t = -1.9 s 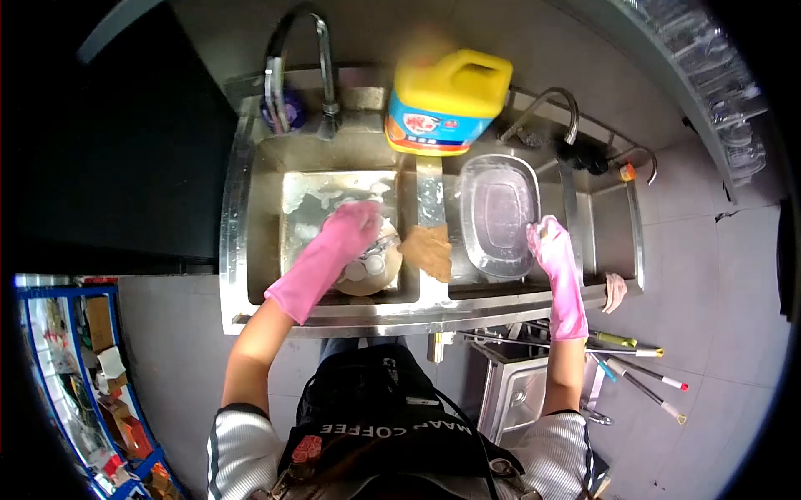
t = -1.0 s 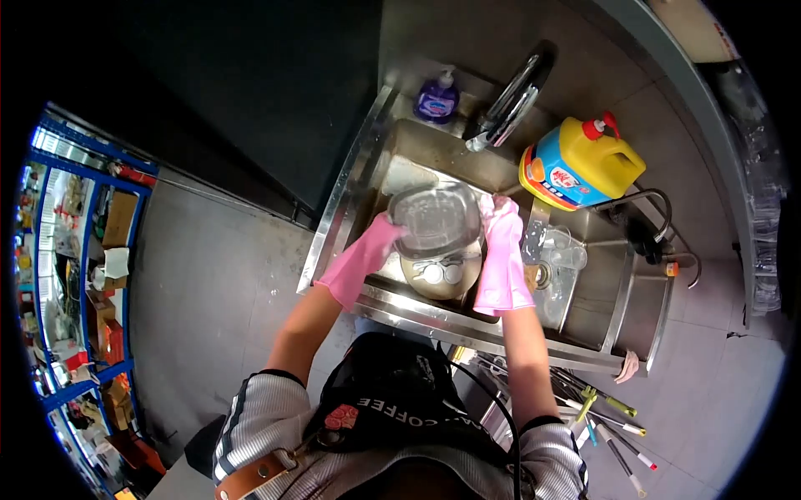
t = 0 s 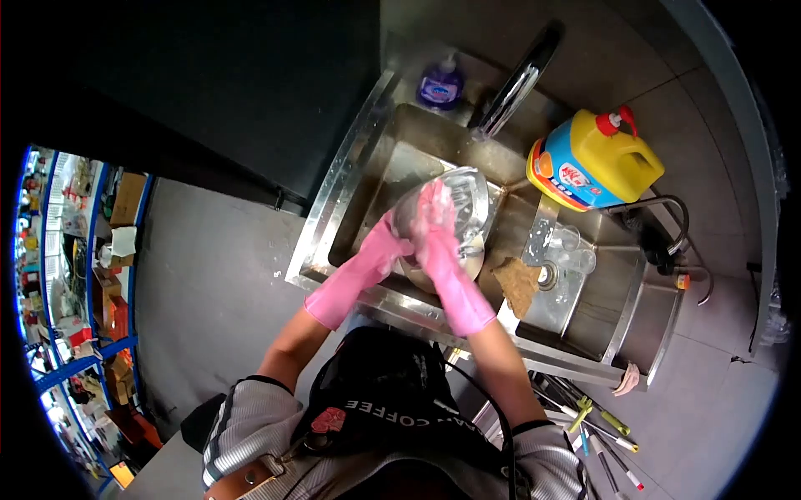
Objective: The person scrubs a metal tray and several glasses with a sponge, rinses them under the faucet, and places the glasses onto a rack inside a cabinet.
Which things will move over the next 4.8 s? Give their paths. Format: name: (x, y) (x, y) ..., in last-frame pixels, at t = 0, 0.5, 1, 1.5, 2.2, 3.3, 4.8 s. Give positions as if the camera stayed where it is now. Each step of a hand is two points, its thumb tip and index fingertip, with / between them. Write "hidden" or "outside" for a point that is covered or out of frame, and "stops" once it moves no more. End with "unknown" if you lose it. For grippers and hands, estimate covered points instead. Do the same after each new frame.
clear plastic oval tray: (439, 212) (430, 213) (419, 212) (442, 219) (438, 225) (447, 234) (426, 222)
green and yellow sponge: (433, 200) (446, 194) (464, 183) (451, 197) (462, 206) (437, 182) (489, 194)
left hand: (425, 247)/(420, 208) (416, 250)/(411, 210) (406, 253)/(402, 207) (422, 255)/(409, 219) (433, 254)/(422, 215) (413, 189)/(421, 188) (392, 201)/(397, 189)
right hand: (442, 200)/(440, 184) (439, 206)/(437, 185) (451, 196)/(470, 165) (435, 197)/(441, 183) (470, 207)/(470, 197) (444, 176)/(454, 158) (507, 179)/(504, 181)

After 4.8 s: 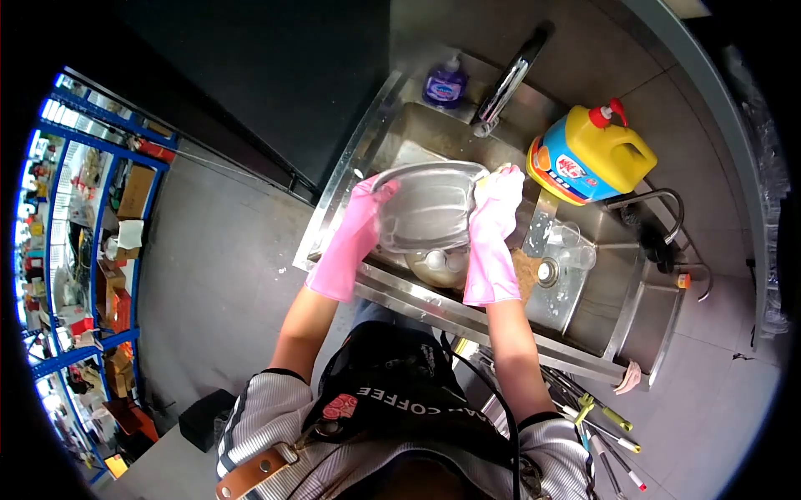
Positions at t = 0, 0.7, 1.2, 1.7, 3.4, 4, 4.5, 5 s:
clear plastic oval tray: (429, 207) (431, 202) (436, 194) (437, 191) (455, 202) (446, 198) (445, 226) (437, 193)
green and yellow sponge: (489, 184) (457, 202) (445, 203) (449, 203) (490, 194) (456, 207) (470, 168) (483, 203)
left hand: (398, 185)/(403, 176) (404, 183)/(406, 168) (415, 177)/(413, 157) (400, 177)/(402, 160) (418, 179)/(427, 202) (437, 234)/(440, 215) (436, 259)/(449, 242) (419, 218)/(428, 206)
right hand: (506, 170)/(504, 172) (453, 200)/(468, 198) (432, 209)/(451, 193) (450, 215)/(448, 199) (488, 200)/(487, 190) (451, 227)/(465, 189) (466, 168)/(464, 162) (471, 189)/(468, 192)

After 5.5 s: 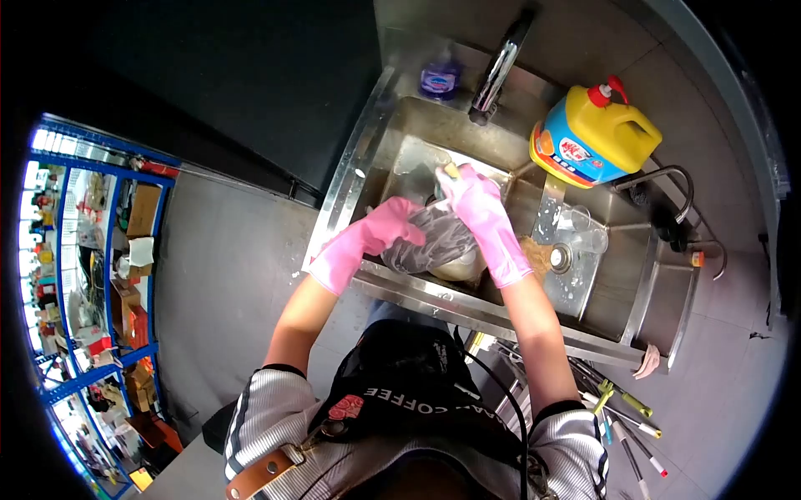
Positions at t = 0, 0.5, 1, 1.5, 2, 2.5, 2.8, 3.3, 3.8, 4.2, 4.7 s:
clear plastic oval tray: (429, 239) (433, 220) (408, 189) (418, 176) stops
green and yellow sponge: (451, 174) (474, 194) (558, 244) (582, 297) (584, 264) (564, 233) (563, 247) (538, 244) (504, 207) (452, 207) (453, 213)
tall clear drinking glass: (572, 222) (572, 222) (572, 222) (572, 222) (572, 222) (572, 222) (564, 226) (541, 204) (425, 152) (455, 196) (459, 206)
left hand: (420, 239)/(430, 221) (419, 230)/(427, 206) (420, 188)/(414, 194) (423, 196)/(421, 188) (429, 195)/(430, 186) (431, 201)/(436, 190) (462, 214)/(464, 207) (529, 182)/(550, 204) (431, 143)/(422, 135) (431, 165)/(445, 167) (454, 186)/(445, 180)
right hand: (446, 188)/(448, 171) (494, 203)/(488, 180) (562, 246)/(558, 231) (593, 295)/(593, 288) (586, 262)/(587, 257) (571, 224)/(573, 225) (574, 241)/(571, 239) (548, 237)/(547, 226) (508, 212)/(515, 195) (444, 226)/(445, 209) (453, 208)/(440, 192)

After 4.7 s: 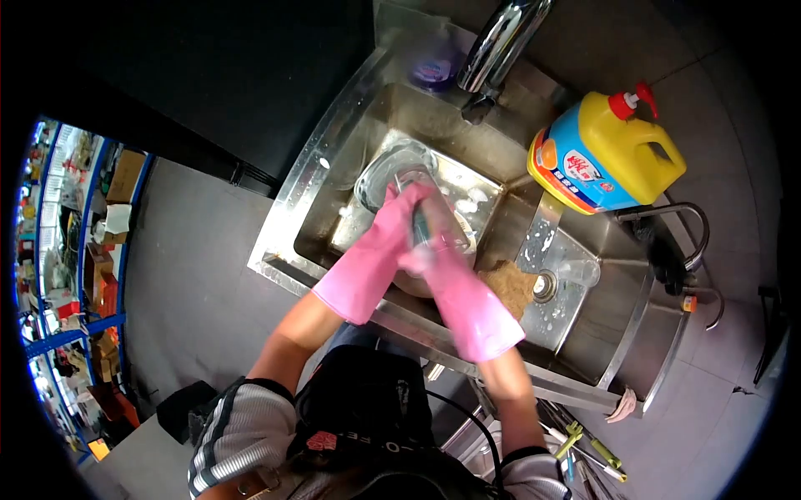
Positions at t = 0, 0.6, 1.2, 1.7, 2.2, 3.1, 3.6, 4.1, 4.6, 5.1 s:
green and yellow sponge: (424, 224) (419, 220) (423, 219) (416, 221) (401, 224) (404, 210) (409, 221) (417, 232) (421, 230) (417, 210)
tall clear drinking glass: (432, 216) (421, 211) (419, 208) (417, 220) (405, 224) (409, 216) (414, 230) (417, 234) (421, 234) (423, 211)
left hand: (428, 190)/(420, 182) (415, 183)/(422, 185) (410, 189)/(413, 171) (412, 193)/(426, 195) (390, 195)/(401, 189) (402, 176)/(416, 182) (401, 188)/(414, 189) (427, 201)/(425, 183) (427, 191)/(433, 190) (413, 169)/(425, 171)
right hand: (424, 217)/(412, 196) (411, 235)/(411, 204) (412, 230)/(424, 195) (414, 239)/(421, 204) (379, 239)/(386, 201) (405, 243)/(399, 226) (400, 255)/(394, 235) (404, 240)/(402, 212) (391, 242)/(397, 200) (398, 242)/(411, 200)

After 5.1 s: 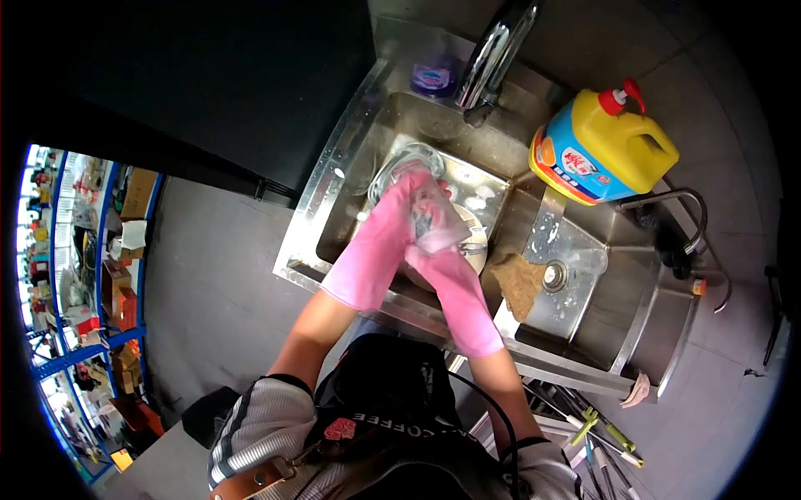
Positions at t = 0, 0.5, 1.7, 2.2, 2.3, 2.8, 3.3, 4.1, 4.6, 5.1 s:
green and yellow sponge: (428, 212) (426, 210) (460, 200) (494, 206) (491, 206) (492, 198) (484, 206) (488, 206) (451, 218) (477, 216)
tall clear drinking glass: (433, 214) (436, 217) (432, 209) (460, 221) (460, 222) (470, 232) (452, 225) (462, 235) (447, 230) (455, 244)
left hand: (422, 176)/(433, 176) (417, 169)/(426, 166) (426, 205)/(434, 177) (433, 211)/(444, 199) (438, 217)/(451, 204) (456, 242)/(468, 222) (437, 214)/(448, 202) (471, 232)/(481, 218) (454, 216)/(466, 205) (457, 220)/(469, 207)
right hand: (412, 243)/(422, 204) (438, 220)/(438, 207) (432, 224)/(463, 183) (466, 201)/(472, 183) (464, 201)/(472, 185) (517, 196)/(493, 185) (467, 207)/(472, 192) (512, 207)/(494, 199) (436, 219)/(437, 199) (494, 210)/(486, 201)

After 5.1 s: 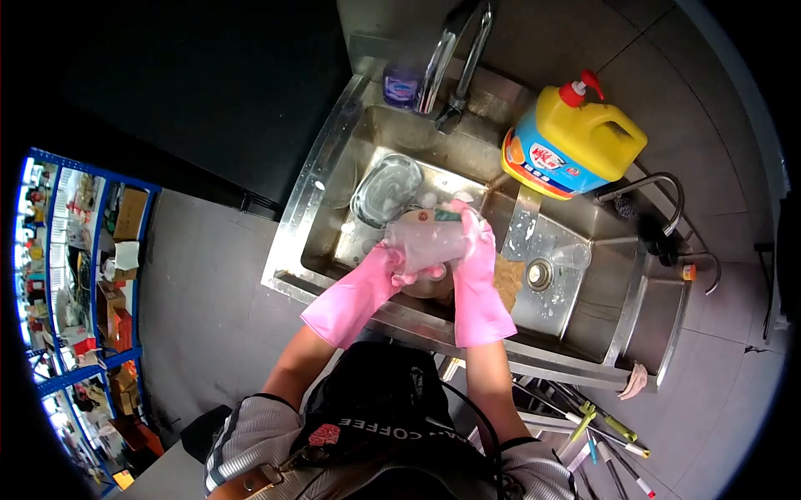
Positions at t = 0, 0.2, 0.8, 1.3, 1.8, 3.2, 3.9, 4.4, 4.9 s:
green and yellow sponge: (449, 216) (454, 220) (563, 276) (574, 296) (566, 270) (453, 248) (408, 219) (410, 198) (418, 218)
tall clear drinking glass: (429, 244) (434, 244) (456, 200) (466, 195) stops
clear drinking glass: (573, 256) (573, 256) (573, 256) (573, 256) (573, 256) (412, 193) (421, 204) (423, 196) (422, 210)
left hand: (429, 221)/(441, 208) (424, 250)/(436, 237) (453, 201)/(456, 199) (463, 196)/(463, 193) (466, 191)/(456, 203) (386, 159)/(403, 162) (392, 165)/(408, 170) (405, 170)/(418, 171) (388, 169)/(414, 179)
right hand: (465, 209)/(457, 202) (476, 222)/(469, 220) (580, 279)/(571, 271) (580, 298)/(582, 293) (578, 263)/(573, 265) (455, 246)/(461, 226) (410, 216)/(398, 218) (435, 187)/(419, 178) (398, 243)/(409, 213)

